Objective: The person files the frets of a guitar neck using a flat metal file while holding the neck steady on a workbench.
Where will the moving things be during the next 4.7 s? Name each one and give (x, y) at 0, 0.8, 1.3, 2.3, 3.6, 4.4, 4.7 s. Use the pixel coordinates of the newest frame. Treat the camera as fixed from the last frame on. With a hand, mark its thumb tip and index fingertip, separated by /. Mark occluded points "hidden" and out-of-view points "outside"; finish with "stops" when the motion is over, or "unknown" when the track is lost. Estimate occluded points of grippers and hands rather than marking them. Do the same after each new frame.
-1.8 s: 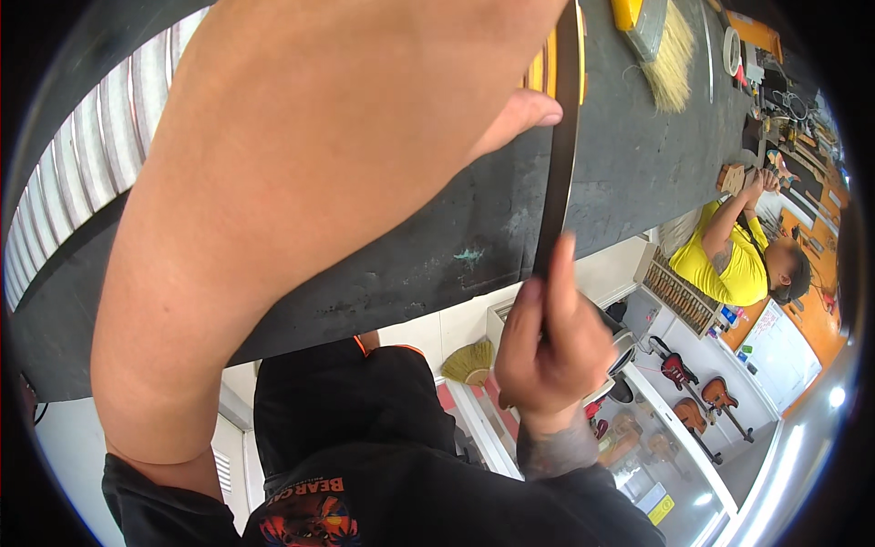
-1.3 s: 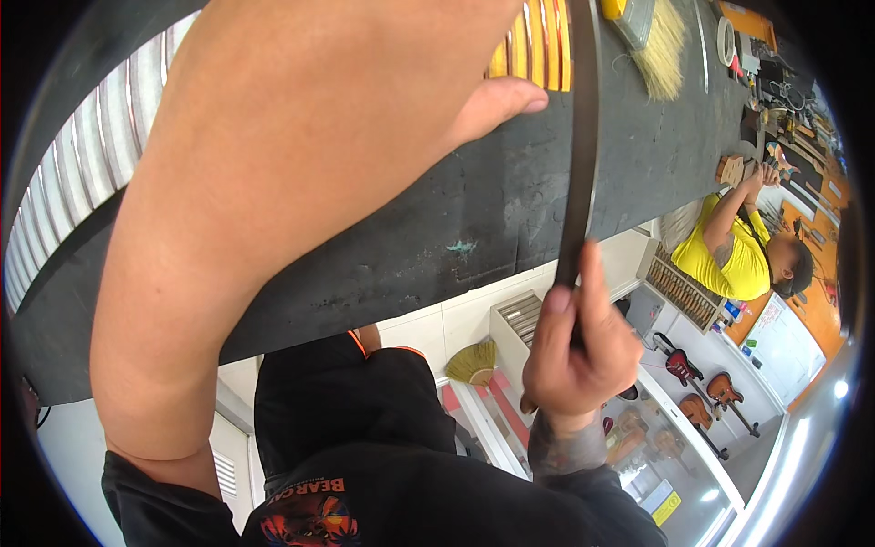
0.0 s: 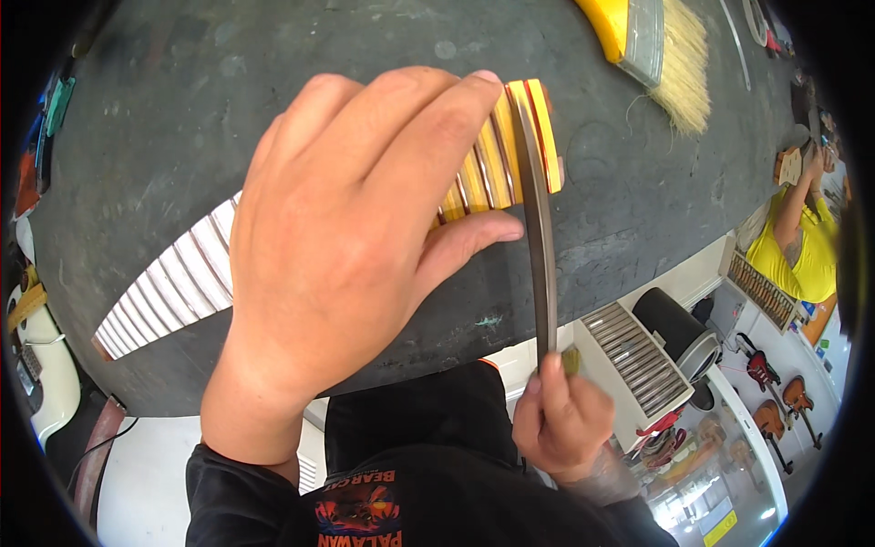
flat metal file: (541, 246) (514, 197) (530, 162) (516, 256) (523, 277) (535, 292) (528, 301)
guitar neck with taped fretboard: (458, 191) (442, 194) (435, 190) (406, 192) (422, 194) (438, 195) (435, 197)
left hand: (481, 228)/(478, 91) (478, 240)/(477, 90) (476, 235)/(474, 88) (459, 218)/(466, 81) (464, 234)/(471, 88) (475, 246)/(463, 88) (472, 245)/(464, 88)
right hand: (532, 375)/(542, 335) (530, 357)/(534, 302) (538, 333)/(558, 269) (532, 390)/(543, 351) (531, 388)/(541, 351) (540, 410)/(552, 376) (534, 408)/(542, 377)

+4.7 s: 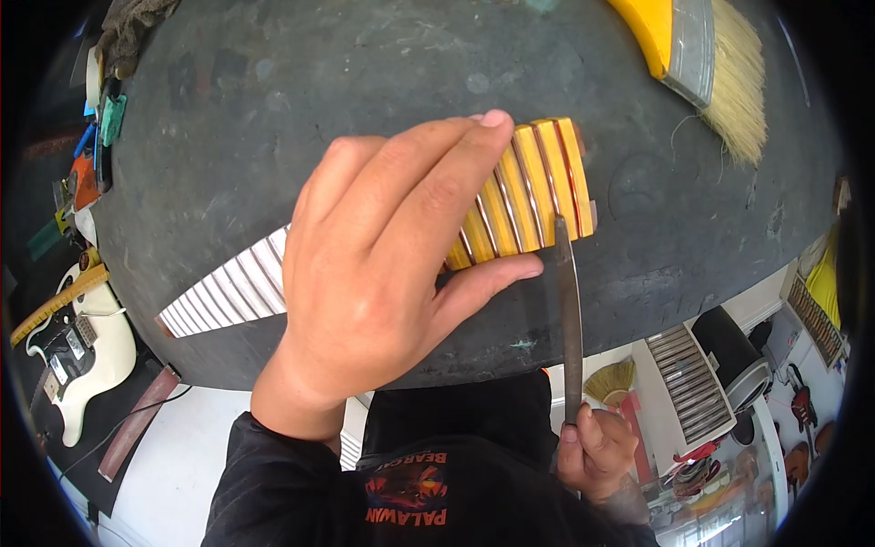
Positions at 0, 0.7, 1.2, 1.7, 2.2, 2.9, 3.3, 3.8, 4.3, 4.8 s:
flat metal file: (571, 321) (622, 252) (596, 293) (580, 292) (572, 235) (585, 247) (584, 222) (574, 198) (581, 230) (605, 299)
right hand: (563, 426)/(571, 400) (583, 396)/(600, 357) (569, 419)/(583, 392) (562, 408)/(573, 384) (569, 337)/(579, 280) (572, 384)/(582, 347) (577, 359)/(589, 310) (575, 314)/(586, 242) (573, 367)/(589, 317) (577, 414)/(590, 389)

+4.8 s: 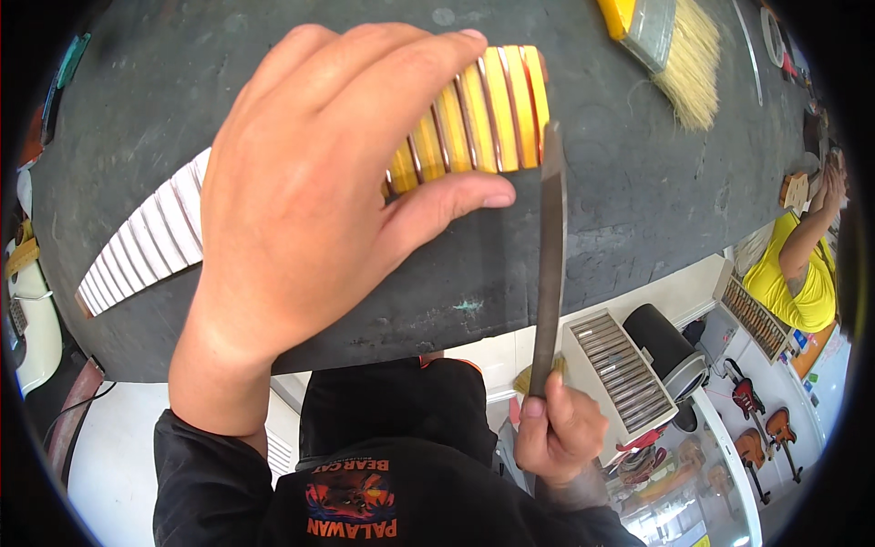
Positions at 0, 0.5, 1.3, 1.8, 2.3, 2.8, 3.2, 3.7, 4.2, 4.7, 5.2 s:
flat metal file: (551, 267) (535, 264) (528, 165) (521, 145) (523, 208) (520, 244) (513, 202) (505, 208) (529, 158) (503, 282) (509, 129)
left hand: (460, 190)/(468, 49) (475, 178)/(504, 58) (467, 193)/(471, 54) (463, 196)/(472, 51) (464, 199)/(473, 51) (465, 206)/(468, 51) (465, 214)/(469, 53) (467, 221)/(460, 56) (460, 212)/(464, 56) (466, 216)/(465, 60) (469, 223)/(467, 59)
right hand: (527, 393)/(544, 360) (527, 398)/(538, 372) (525, 315)/(543, 251) (515, 301)/(527, 223) (510, 361)/(521, 308) (509, 388)/(520, 347) (515, 369)/(520, 313) (513, 372)/(518, 321) (527, 337)/(538, 269) (511, 417)/(525, 382) (520, 306)/(533, 231)

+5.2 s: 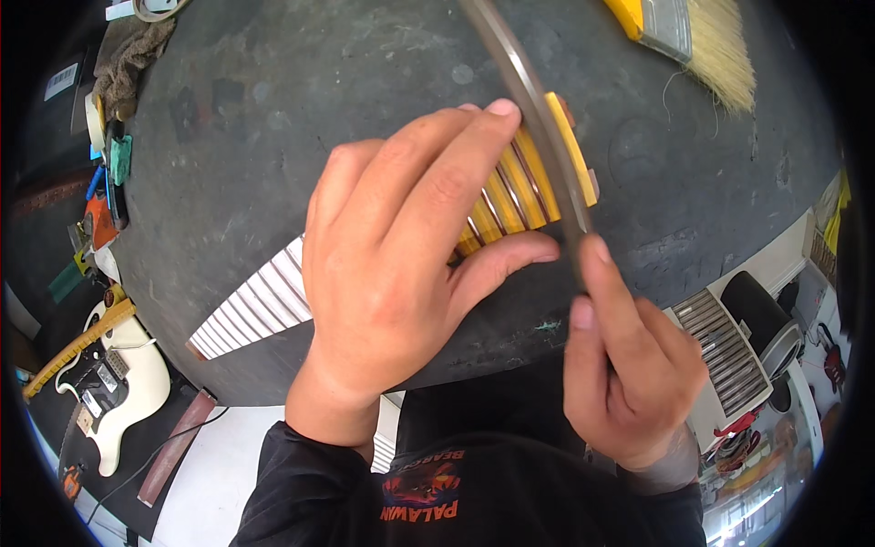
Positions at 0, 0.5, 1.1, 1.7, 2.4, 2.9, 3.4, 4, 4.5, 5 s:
flat metal file: (558, 157) (605, 283) (547, 181) (573, 254) (593, 270) (596, 238) (621, 277) (635, 283) (636, 166) (625, 285)
guitar neck with taped fretboard: (489, 216) (488, 217) (489, 220) (490, 222) (482, 208) (503, 208) (540, 198) (555, 163) (534, 195) (452, 198)
left hand: (535, 257)/(495, 116) (533, 260)/(487, 115) (540, 264)/(479, 126) (540, 270)/(481, 127) (530, 237)/(497, 115) (535, 237)/(501, 124) (539, 250)/(504, 127) (529, 247)/(510, 130) (532, 233)/(504, 119) (527, 215)/(491, 105)
right hand: (592, 320)/(591, 260) (601, 417)/(612, 382) (582, 322)/(578, 246) (589, 382)/(594, 338) (606, 399)/(612, 373) (591, 377)/(597, 340) (595, 394)/(603, 367) (605, 402)/(608, 379) (625, 296)/(635, 244) (606, 404)/(617, 372)

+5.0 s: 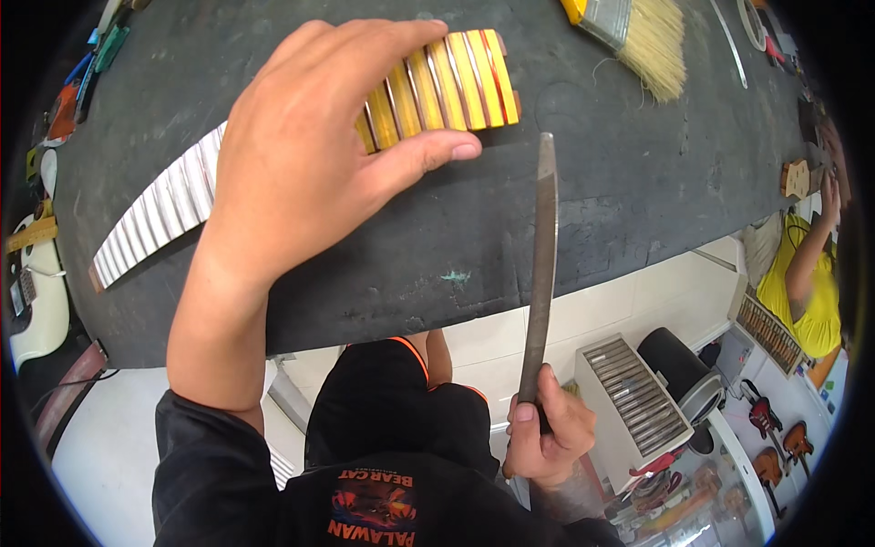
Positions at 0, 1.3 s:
guitar neck with taped fretboard: (386, 112) (413, 118)
left hand: (452, 150)/(442, 36) (427, 162)/(426, 51)

